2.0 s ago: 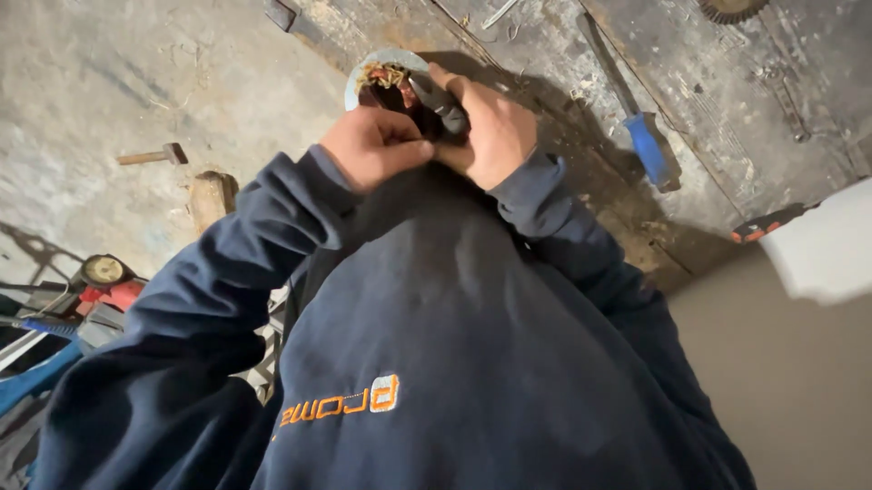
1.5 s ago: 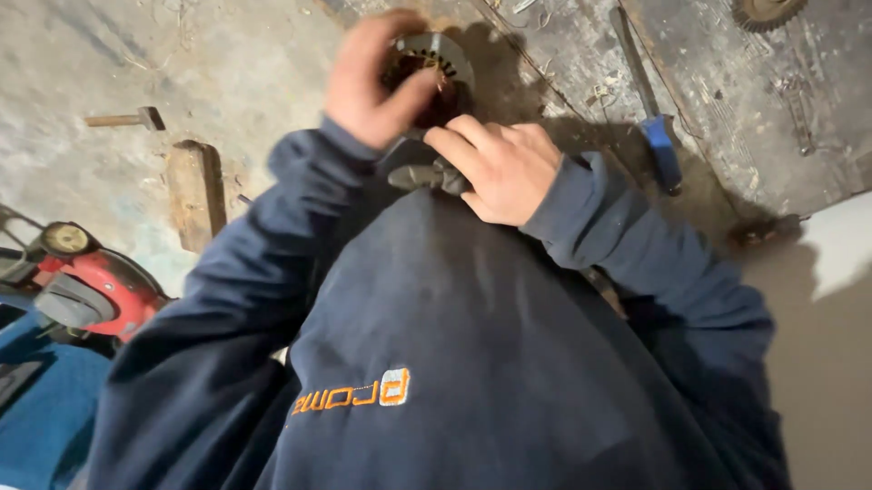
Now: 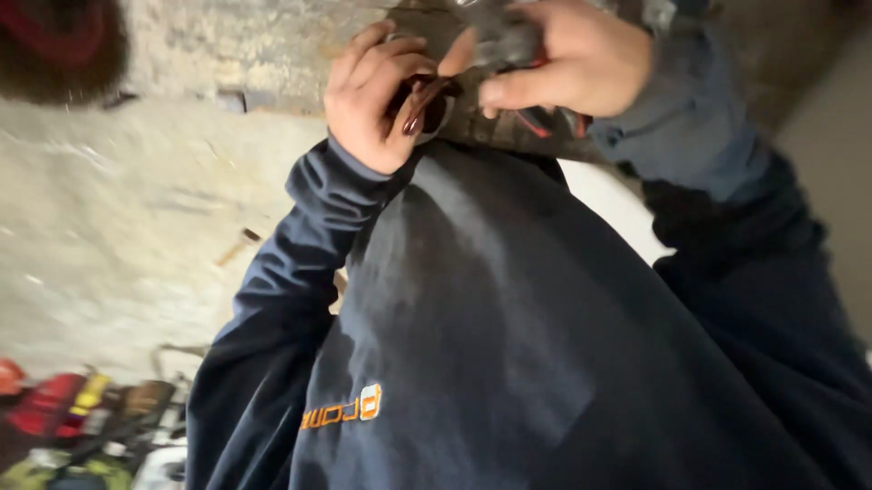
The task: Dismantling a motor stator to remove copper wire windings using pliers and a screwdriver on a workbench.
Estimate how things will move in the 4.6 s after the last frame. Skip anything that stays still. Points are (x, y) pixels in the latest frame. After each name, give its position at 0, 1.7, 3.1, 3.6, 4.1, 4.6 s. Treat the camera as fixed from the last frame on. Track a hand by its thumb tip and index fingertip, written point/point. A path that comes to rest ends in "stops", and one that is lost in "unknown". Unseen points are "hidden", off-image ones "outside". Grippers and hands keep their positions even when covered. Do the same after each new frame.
motor stator with copper windings: (420, 106) (431, 84) (441, 81) stops
red and black pliers: (515, 54) (529, 68) (527, 77) (523, 68) (517, 95) (513, 97)
copper wire bundle: hidden hidden (492, 30) (493, 48) stops
left hand: (423, 92)/(423, 63) (478, 91)/(452, 55) (497, 63)/(484, 10) (479, 77)/(483, 9) (473, 82)/outside (469, 89)/outside
right hand: (486, 93)/(454, 61) (551, 73)/(537, 47) (545, 94)/(532, 72) (548, 66)/(549, 26) (538, 102)/(534, 63) (534, 116)/(530, 95)

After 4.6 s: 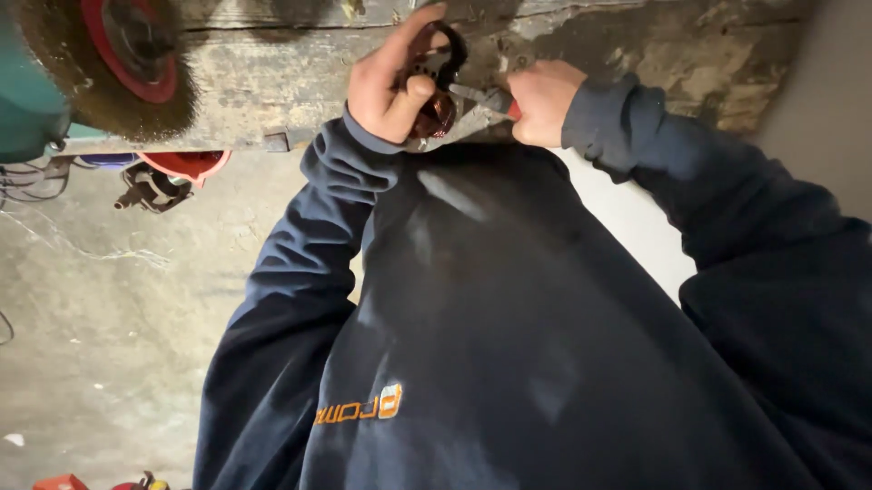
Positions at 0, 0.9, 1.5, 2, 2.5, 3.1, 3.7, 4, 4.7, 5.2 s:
motor stator with copper windings: (429, 103) (420, 100) (410, 101) (411, 108) (389, 75) (389, 75) (389, 75) (389, 75) (237, 149) (222, 139)
red and black pliers: (501, 103) (492, 85) (480, 83) (476, 100) (506, 85) (421, 188) (319, 255) (333, 265) (268, 224) (293, 120)
copper wire bundle: (451, 49) (437, 37) (431, 25) (438, 19) outside (197, 218) (70, 205) hidden hidden hidden
left hand: (433, 88)/(431, 7) (401, 86)/(406, 3) (388, 75)/outside (382, 51)/outside (464, 52)/outside (207, 244)/(211, 221) (112, 227)/(103, 229) (204, 244)/(202, 220) (176, 184)/(162, 156) (165, 177)/(153, 139)
right hand: (525, 116)/(517, 98) (509, 79)/(508, 42) (497, 75)/(495, 33) (506, 115)/(506, 100) (525, 92)/(512, 53) (436, 195)/(392, 196) (339, 280)/(310, 253) (319, 304)/(321, 270) (294, 242)/(274, 198) (319, 143)/(314, 106)

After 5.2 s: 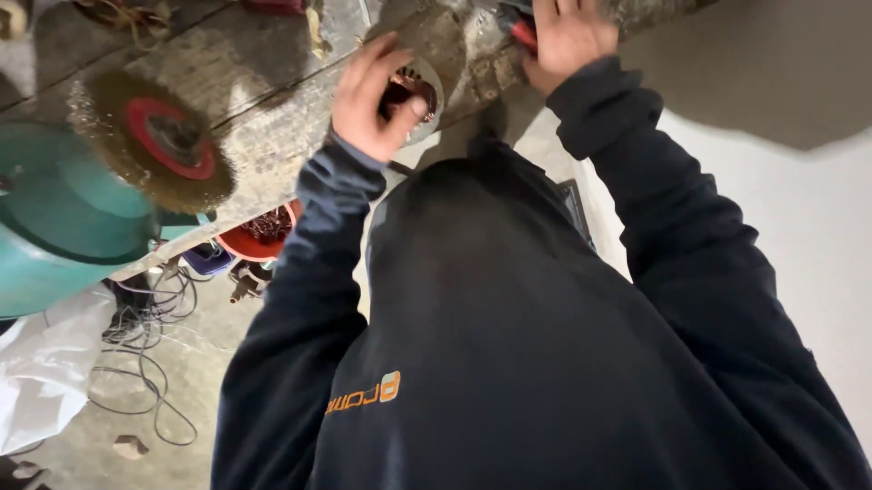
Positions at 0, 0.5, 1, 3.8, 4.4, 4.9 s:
motor stator with copper windings: (409, 99) (431, 110) (430, 103) hidden (499, 70) (500, 89)
red and black pliers: (518, 22) (592, 47) stops
blue-handled screwdriver: hidden hidden outside (560, 118) (535, 130) (664, 100)
left hand: (421, 102)/(405, 63) (437, 147)/(446, 127) (445, 137)/(442, 135) unknown

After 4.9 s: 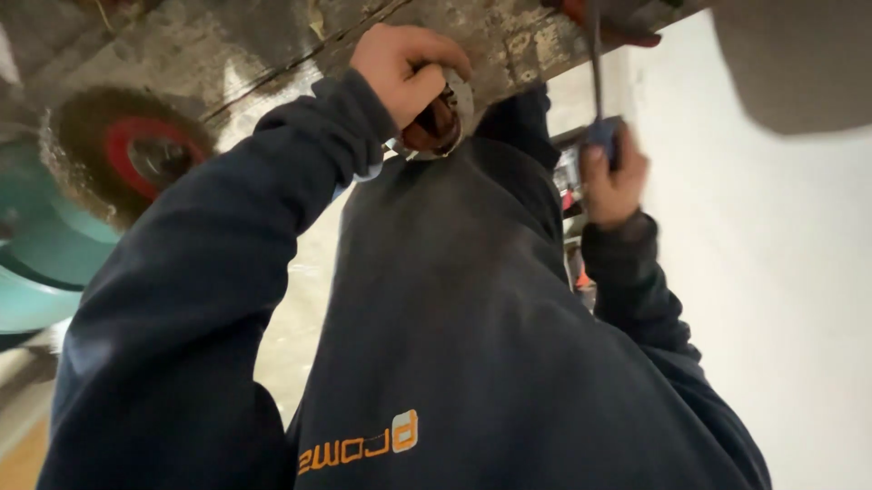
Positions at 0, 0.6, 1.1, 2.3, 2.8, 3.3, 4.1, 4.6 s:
motor stator with copper windings: (435, 116) (397, 175) (360, 182) hidden (404, 173) (437, 171) (411, 163) (405, 168)
red and black pliers: (606, 22) (606, 22) (606, 22) (606, 22) (606, 22) (606, 22) (483, 100) (528, 157)
blue-handled screwdriver: (599, 122) outside outside stops
left hand: (433, 72)/(461, 68) (378, 191)/(369, 153) (385, 216)/(368, 196) unknown
right hand: (589, 145)/(593, 130) (600, 9)/outside (449, 173)/(452, 164) (447, 153)/(445, 157) (429, 145)/(445, 152) (438, 162)/(457, 157) (489, 145)/(477, 75) (536, 184)/(527, 152)

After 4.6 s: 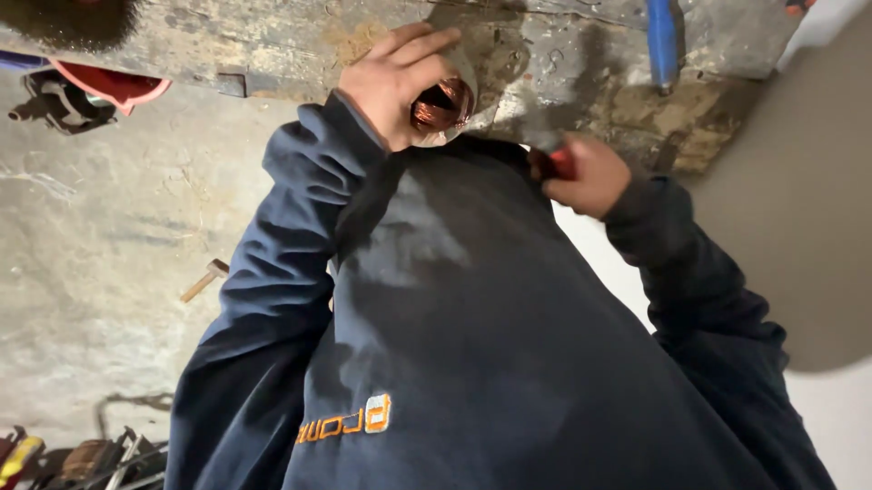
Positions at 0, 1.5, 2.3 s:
motor stator with copper windings: (441, 101) (439, 121) (440, 115)
red and black pliers: (550, 158) (473, 156) (467, 161)
left hand: (432, 124)/(451, 70) (428, 136)/(461, 67) (422, 142)/(464, 68)
right hand: (549, 186)/(546, 152) (478, 189)/(474, 148) (483, 185)/(474, 137)

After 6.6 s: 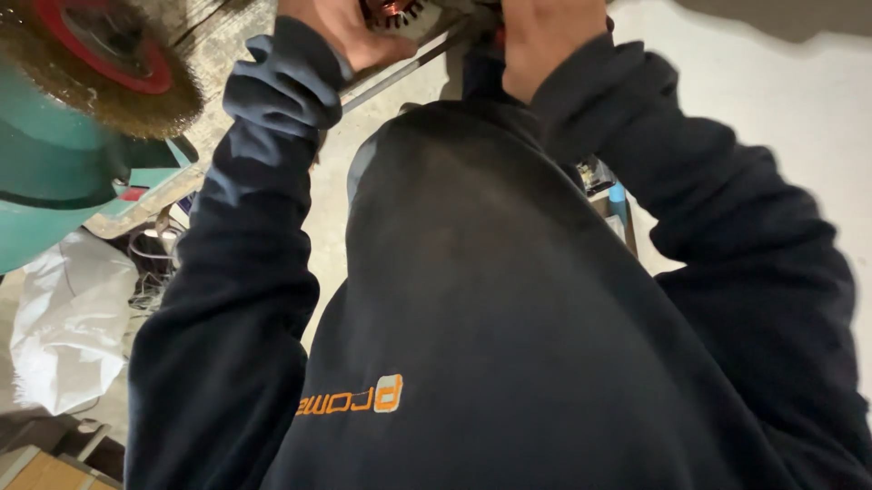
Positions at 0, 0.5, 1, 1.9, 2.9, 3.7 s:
motor stator with copper windings: hidden hidden hidden (496, 142) (475, 108) (371, 166)
red and black pliers: (490, 27) (488, 27) (493, 56) (583, 85) (551, 125) (509, 175)
copper wire bundle: hidden hidden hidden hidden (503, 156) (364, 202)
right hand: (516, 35)/(515, 10) (505, 49)/outside (508, 77)/(513, 17) (609, 56)/(584, 30) (548, 158)/(566, 112) (532, 197)/(505, 148)

